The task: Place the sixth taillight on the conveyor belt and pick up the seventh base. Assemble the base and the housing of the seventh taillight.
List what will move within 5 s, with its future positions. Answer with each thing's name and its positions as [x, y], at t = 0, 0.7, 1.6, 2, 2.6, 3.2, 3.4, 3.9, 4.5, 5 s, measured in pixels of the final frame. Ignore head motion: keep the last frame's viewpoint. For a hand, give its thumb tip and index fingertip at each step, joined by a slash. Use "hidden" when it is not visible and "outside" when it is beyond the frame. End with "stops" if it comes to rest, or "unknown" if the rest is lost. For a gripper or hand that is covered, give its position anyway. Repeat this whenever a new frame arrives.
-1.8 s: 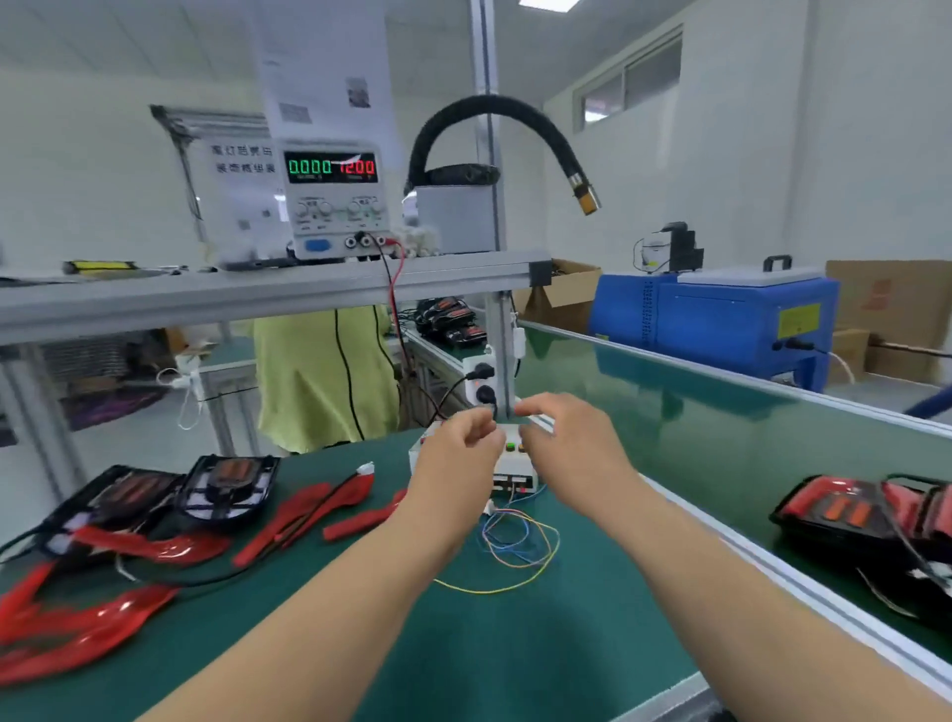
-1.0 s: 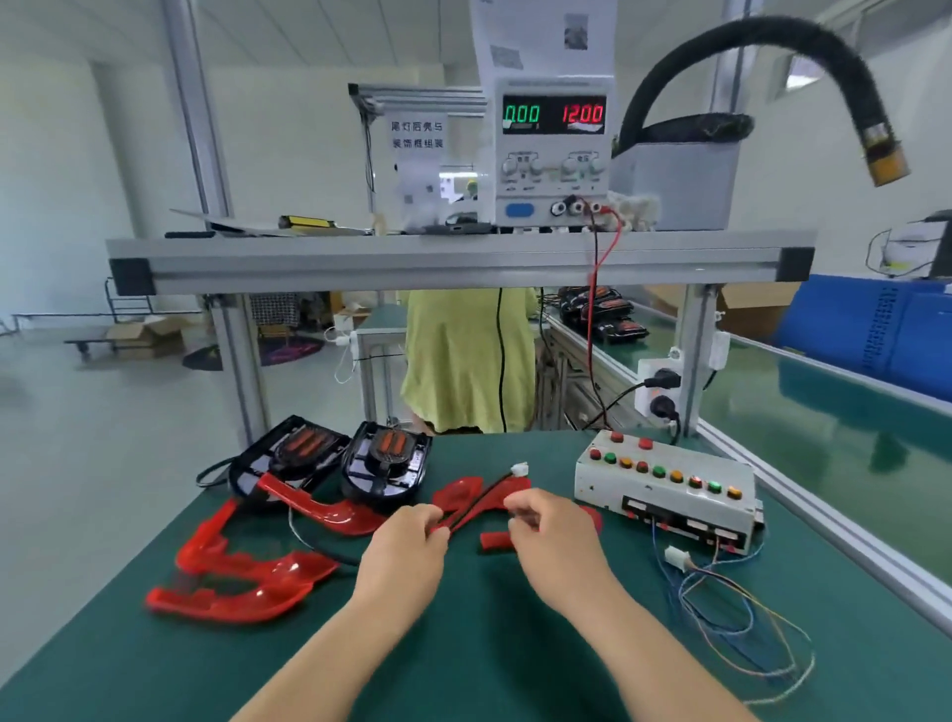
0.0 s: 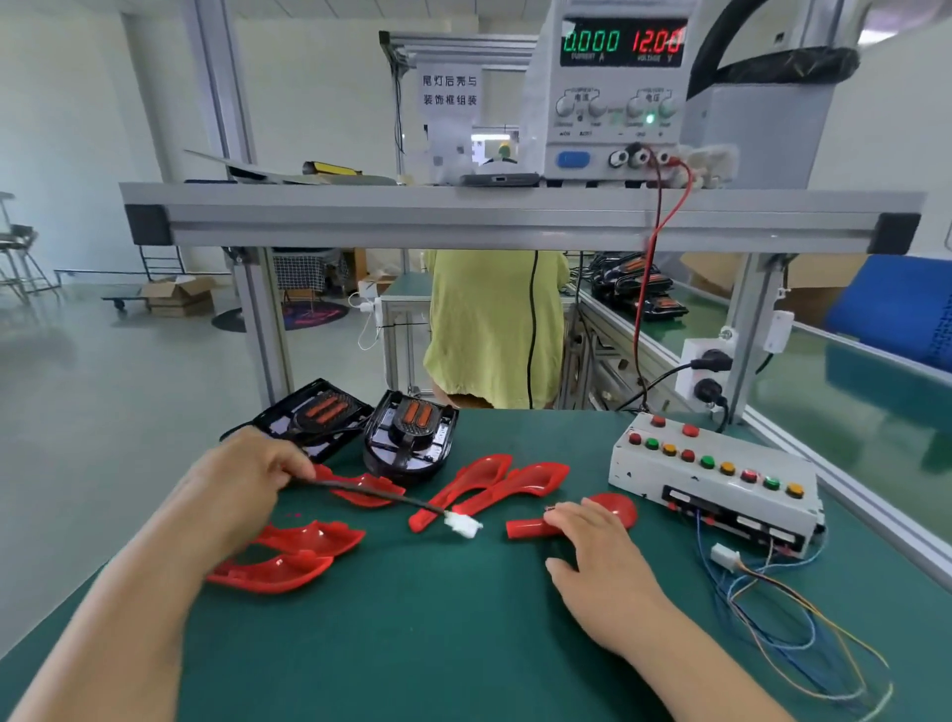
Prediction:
black taillight base with cable: [411, 433] [413, 430] [417, 433] [430, 406] [506, 467] [571, 598] [562, 611] [567, 625] [558, 567] [556, 531]
curved red housing piece: [573, 520] [573, 520] [573, 520] [573, 520] hidden hidden hidden [578, 516] [545, 452] [600, 576]
left hand: [270, 481]/[310, 485] [365, 471]/[388, 450] [367, 465]/[391, 458] [437, 448]/[437, 430] [587, 591]/[577, 569] [447, 476]/[446, 491] [442, 489]/[429, 490] [525, 512]/[519, 502] [496, 482]/[506, 470] [532, 591]/[550, 554]
right hand: [548, 540]/[542, 492] [522, 546]/[514, 498] [521, 545]/[509, 518] [514, 540]/[508, 501] [593, 466]/[543, 471] [626, 491]/[589, 521] [615, 505]/[581, 527] [621, 526]/[583, 547] [628, 499]/[595, 523] [636, 485]/[593, 510]

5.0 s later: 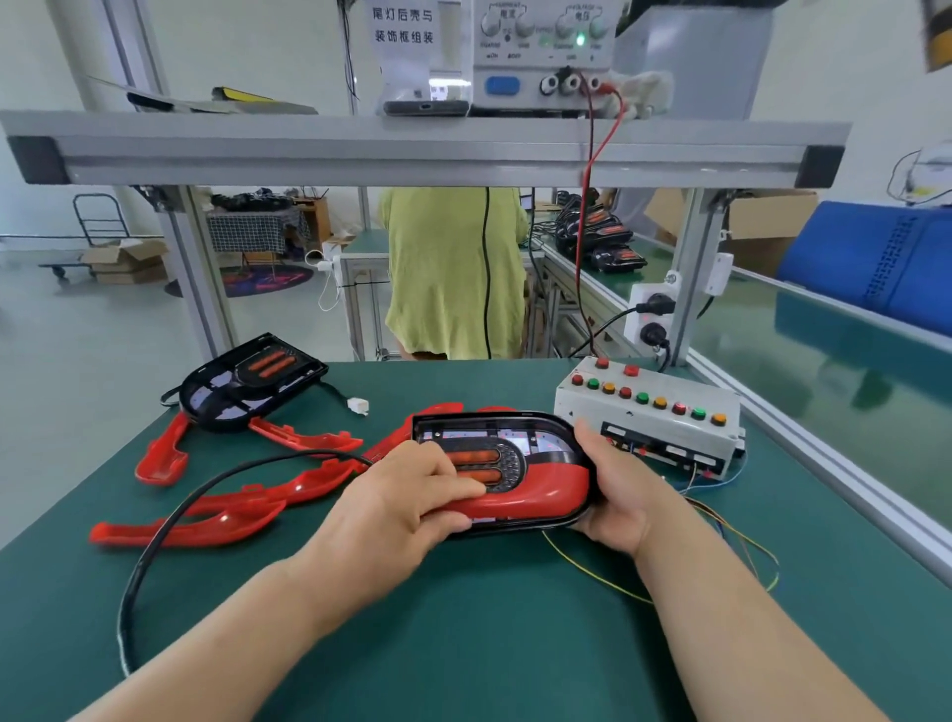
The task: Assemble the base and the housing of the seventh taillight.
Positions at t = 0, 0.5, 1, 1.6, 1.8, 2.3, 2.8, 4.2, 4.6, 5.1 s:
black taillight base with cable: [501, 469] [497, 474] [495, 477] [495, 477] [496, 477] [495, 477] [517, 446] [500, 463] stops
curved red housing piece: [521, 497] [519, 499] [520, 505] [520, 507] [521, 508] [519, 509] [524, 476] [507, 495] stops
left hand: [464, 518]/[481, 483] [468, 522]/[483, 490] [476, 542]/[486, 515] [473, 546]/[486, 517] [473, 547]/[486, 519] [475, 542]/[485, 506] [404, 432]/[409, 484] [459, 507]/[455, 510] [454, 506]/[456, 508] [448, 506]/[457, 499]
right hand: [572, 420]/[532, 446] [571, 424]/[528, 444] [568, 421]/[527, 445] [541, 460]/[513, 448] [542, 463]/[512, 447] [539, 471]/[512, 450] [565, 447]/[547, 435] [549, 493]/[519, 441] [544, 495]/[523, 432] [541, 496]/[523, 435]

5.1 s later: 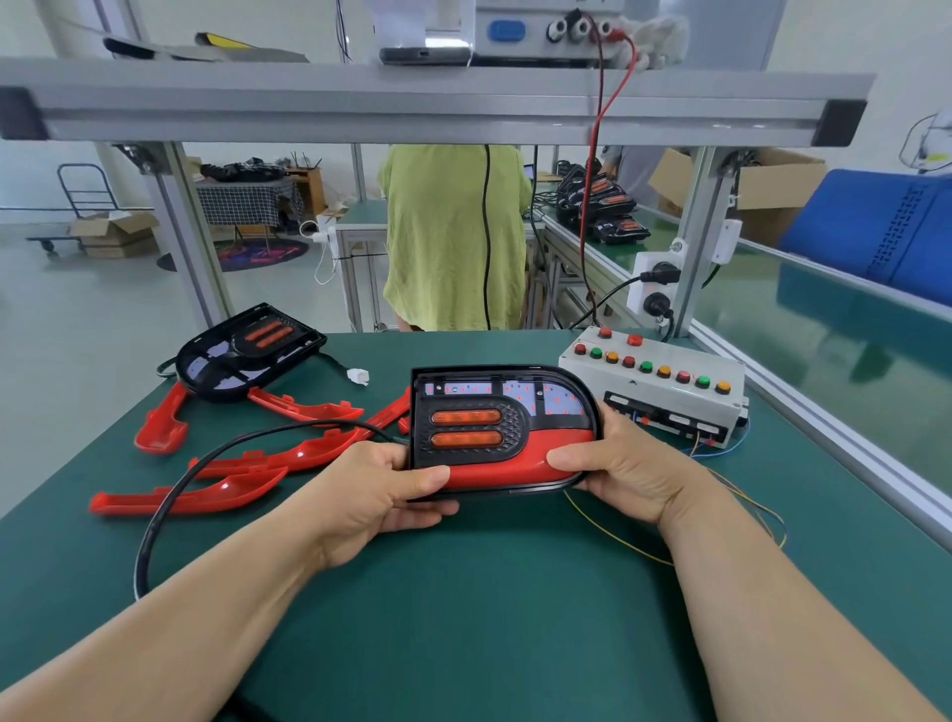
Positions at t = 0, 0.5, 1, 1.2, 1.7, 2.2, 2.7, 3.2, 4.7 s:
black taillight base with cable: [503, 429] [501, 426] [503, 429] [508, 427] [516, 419] [534, 397] [522, 423] [513, 438] [492, 451]
curved red housing piece: [510, 466] [510, 463] [511, 463] [515, 461] [524, 449] [541, 426] [534, 454] [525, 466] [507, 478]
curved red housing piece: [190, 497] [190, 497] [190, 497] [190, 497] [190, 497] [190, 497] [190, 497] [193, 472] [395, 383]
left hand: [451, 473]/[459, 467] [447, 464]/[454, 467] [452, 469]/[446, 479] [416, 432]/[403, 460] [281, 427]/[290, 424] [326, 451]/[323, 444] [219, 527]/[226, 483] [300, 472]/[296, 443] [393, 403]/[402, 369]
right hand: [545, 463]/[526, 402] [542, 462]/[525, 401] [542, 431]/[525, 402] [549, 421]/[529, 405] [569, 390]/[543, 395] [594, 375]/[560, 383] [581, 383]/[546, 395] [569, 388]/[534, 400] [554, 386]/[515, 406]

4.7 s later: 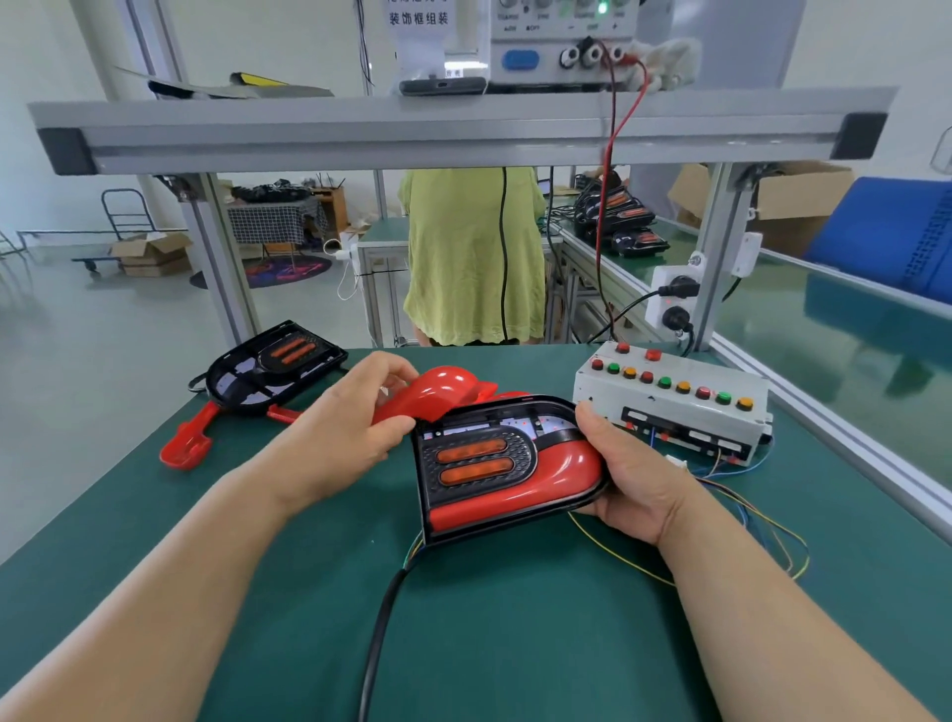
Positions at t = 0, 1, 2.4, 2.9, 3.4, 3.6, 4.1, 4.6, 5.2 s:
curved red housing piece: [412, 402] [519, 419] [511, 412] stops
left hand: [411, 419]/[420, 386] [504, 420]/[518, 394] [467, 415]/[488, 394] [461, 415]/[485, 395] [463, 419]/[491, 400] [458, 414]/[484, 398] [460, 417]/[484, 396] [459, 422]/[487, 404] [422, 381]/[445, 406]
right hand: [570, 402]/[531, 422] [561, 400]/[523, 419] [583, 398]/[543, 413] [581, 398]/[540, 413] [578, 396]/[539, 414] [580, 394]/[538, 413] [581, 393]/[541, 409] [540, 422]/[530, 416] [548, 425]/[537, 417]

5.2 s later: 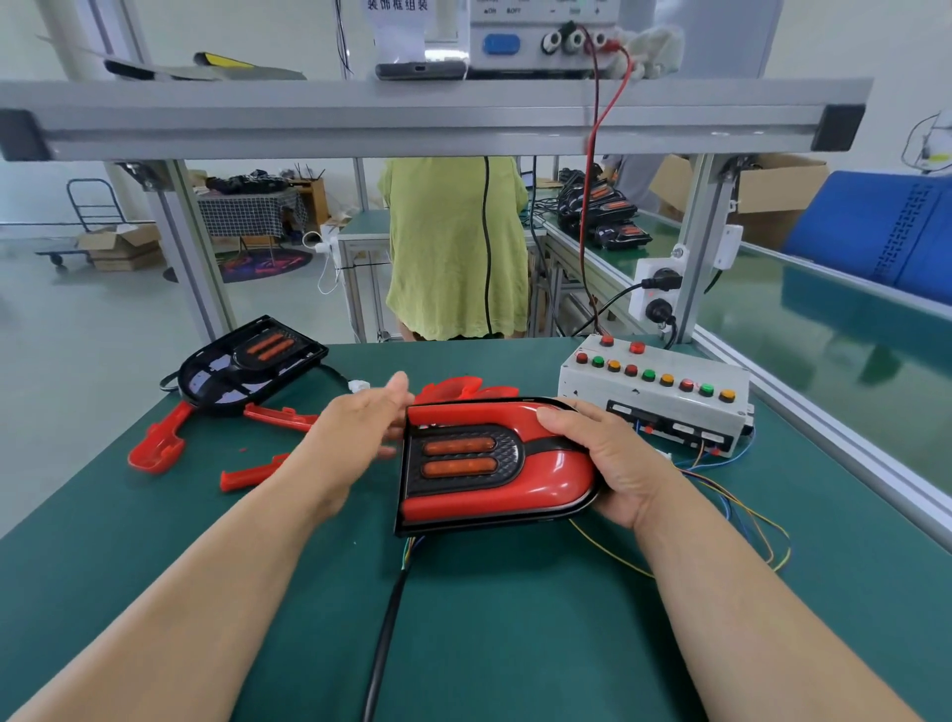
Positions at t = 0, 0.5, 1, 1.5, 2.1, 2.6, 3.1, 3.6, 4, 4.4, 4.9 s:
left hand: [404, 377]/[428, 402] [426, 393]/[467, 408] [432, 405]/[464, 419] [429, 401]/[447, 413] [443, 418]/[455, 399] [440, 412]/[453, 396] [442, 409]/[440, 368] [435, 406]/[462, 419] [438, 408]/[451, 414] [439, 408]/[446, 411] [415, 388]/[462, 403]
right hand: [533, 421]/[522, 412] [536, 420]/[520, 414] [532, 423]/[519, 418] [531, 425]/[508, 430] [530, 418]/[512, 423] [552, 392]/[516, 409] [531, 413]/[516, 424] [529, 418]/[511, 427] [526, 423]/[508, 422] [525, 423]/[513, 422] [531, 420]/[516, 423]

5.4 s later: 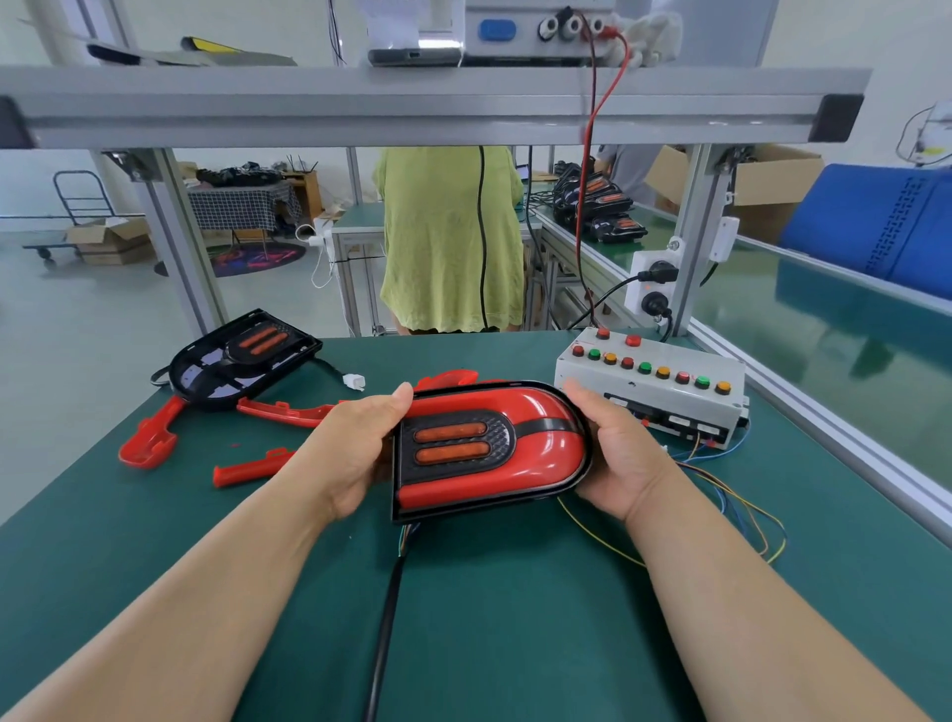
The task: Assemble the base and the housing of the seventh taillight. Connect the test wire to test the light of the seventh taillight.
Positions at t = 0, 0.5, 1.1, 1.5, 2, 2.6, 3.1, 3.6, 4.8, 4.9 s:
black taillight base with cable: [491, 450] [530, 452] [523, 454] [476, 465] [475, 463] [475, 463] [473, 456] [466, 434] [462, 453] [462, 453]
curved red housing piece: [500, 479] [552, 470] [542, 475] [486, 484] [491, 463] [491, 463] [487, 460] hidden [473, 454] [473, 454]
curved red housing piece: [485, 402] [511, 407] [508, 408] [472, 426] [469, 431] [469, 431] [472, 429] hidden [455, 422] [455, 422]
left hand: [411, 388]/[444, 410] [445, 399]/[486, 414] [432, 400]/[471, 414] [405, 401]/[432, 426] [416, 508]/[435, 503] [491, 570]/[479, 557] [431, 443]/[452, 385] [460, 438]/[432, 362] [200, 281]/[237, 291] [242, 297]/[258, 290]
right hand: [558, 382]/[523, 402] [604, 368]/[555, 389] [598, 373]/[548, 397] [597, 401]/[584, 407] [565, 405]/[557, 414] [539, 405]/[531, 412] [571, 344]/[524, 396] [572, 372]/[559, 371] [547, 405]/[561, 428] [544, 409]/[554, 439]

